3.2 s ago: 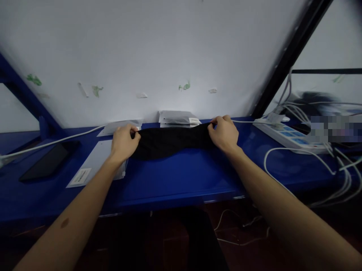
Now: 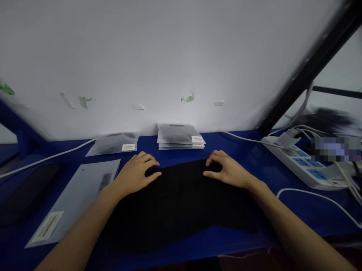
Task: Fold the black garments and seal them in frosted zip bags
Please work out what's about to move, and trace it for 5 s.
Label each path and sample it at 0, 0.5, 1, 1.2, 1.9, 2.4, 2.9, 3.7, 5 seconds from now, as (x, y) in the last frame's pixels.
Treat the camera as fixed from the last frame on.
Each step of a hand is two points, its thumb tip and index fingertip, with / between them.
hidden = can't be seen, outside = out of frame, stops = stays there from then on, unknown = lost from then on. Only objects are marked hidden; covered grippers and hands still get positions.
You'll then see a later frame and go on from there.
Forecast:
black garment: (180, 199) (181, 197) (182, 198) (183, 196) (182, 194) (181, 193) (181, 192) (182, 192) (179, 185)
left hand: (161, 173)/(160, 168) (159, 178)/(161, 177) (155, 163)/(160, 158) (151, 157)/(154, 149) (159, 169)/(162, 156) (159, 170)/(160, 159) (159, 170)/(160, 159) (159, 169)/(161, 159) (155, 155)/(155, 153)
right hand: (204, 172)/(207, 167) (211, 168)/(208, 169) (215, 158)/(214, 157) (215, 150)/(217, 147) (208, 161)/(203, 157) (207, 162)/(203, 156) (207, 162)/(202, 157) (209, 160)/(205, 158) (207, 150)/(206, 149)

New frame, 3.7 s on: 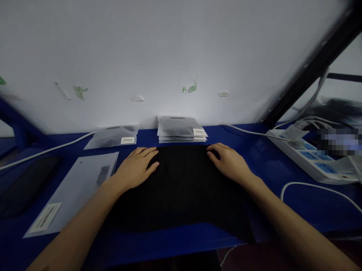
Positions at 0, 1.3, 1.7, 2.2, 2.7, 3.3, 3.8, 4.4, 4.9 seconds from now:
black garment: (181, 185) (178, 178) (183, 185) (185, 185) (185, 185) (185, 186) (185, 186) (185, 186) (178, 189)
left hand: (158, 162)/(160, 152) (154, 149)/(154, 147) (149, 161)/(155, 156) (156, 179)/(160, 170) (157, 180)/(164, 172) (157, 180)/(162, 170) (158, 180)/(162, 170) (158, 181)/(162, 170) (139, 213)/(140, 202)
right hand: (210, 153)/(206, 151) (208, 143)/(207, 142) (227, 157)/(223, 154) (225, 174)/(216, 168) (225, 176)/(217, 169) unknown

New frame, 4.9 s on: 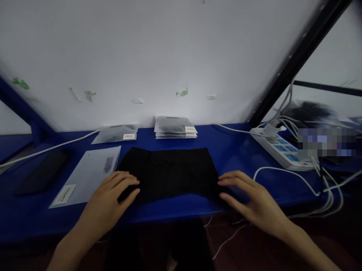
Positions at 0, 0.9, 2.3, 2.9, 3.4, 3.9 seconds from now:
black garment: (170, 172) (169, 163) stops
left hand: (139, 189)/(140, 183) (120, 162)/(120, 158) (132, 157)/(132, 157) stops
right hand: (222, 194)/(218, 186) (220, 155)/(218, 156) (205, 149)/(206, 151) stops

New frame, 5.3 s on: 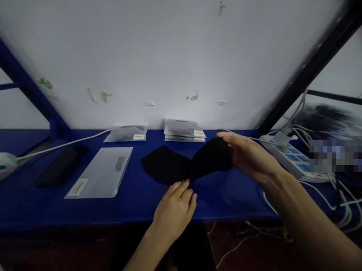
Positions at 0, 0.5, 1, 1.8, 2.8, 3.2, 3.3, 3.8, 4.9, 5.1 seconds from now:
black garment: (189, 166) (166, 171) (184, 173) (199, 175) (199, 180) (199, 182) (200, 182) (207, 194) (172, 184) (169, 178)
frosted zip bag: (103, 172) (103, 172) (103, 172) (104, 168) (154, 153) (154, 155) (154, 155) (154, 157) (154, 151) (158, 150)
left hand: (194, 194)/(194, 191) (189, 193)/(193, 195) (194, 199)/(191, 207) (122, 172)/(116, 167) (161, 164)/(159, 165) (160, 165)/(160, 166) (160, 165)/(160, 167) (161, 166)/(162, 167) (159, 162)/(161, 163) (153, 167)/(154, 168)
right hand: (220, 138)/(214, 137) (163, 155)/(158, 147) (179, 157)/(174, 153) (205, 157)/(201, 153) (206, 162)/(205, 161) (206, 163)/(204, 161) (205, 163)/(203, 161) (195, 168)/(187, 166) (161, 168)/(160, 170) (165, 163)/(163, 162)

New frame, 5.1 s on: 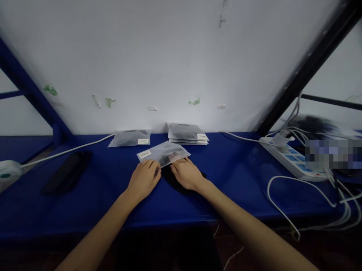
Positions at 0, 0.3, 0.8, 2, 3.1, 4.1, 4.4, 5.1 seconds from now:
black garment: (175, 181) (177, 188) (175, 183) (163, 180) (169, 164) (181, 160) (179, 160) (176, 157)
frosted zip bag: (164, 154) (168, 161) (166, 164) (169, 162) (167, 162) (178, 159) (176, 159) (175, 157)
left hand: (160, 171)/(160, 172) (164, 182)/(164, 184) (165, 185)/(164, 189) (150, 175)/(160, 173) (149, 171)/(157, 166) (163, 172)/(164, 173) (164, 171)/(166, 174) (154, 168)/(157, 172)
right hand: (171, 166)/(169, 165) (174, 170)/(172, 164) (174, 170)/(169, 167) (170, 184)/(165, 181) (192, 170)/(186, 166) (200, 160)/(195, 159) (190, 166)/(187, 159) (201, 159)/(199, 159)

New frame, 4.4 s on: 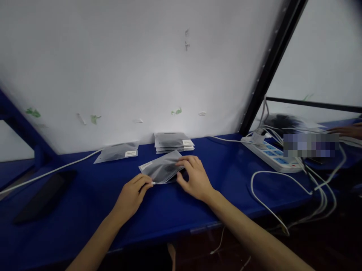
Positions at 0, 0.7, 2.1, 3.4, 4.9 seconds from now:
black garment: (165, 169) (163, 166) hidden (119, 148) (119, 148)
frosted zip bag: (162, 168) (161, 166) hidden (118, 149) (118, 149)
frosted zip bag with dark contents: (173, 140) (173, 140) (173, 140) (173, 141) (166, 187)
left hand: (151, 182)/(154, 184) (140, 179)/(144, 183) unknown
right hand: (178, 173)/(174, 166) (188, 165)/(187, 165) (197, 161)/(195, 162) (191, 146)/(194, 138) (176, 157)/(180, 163)

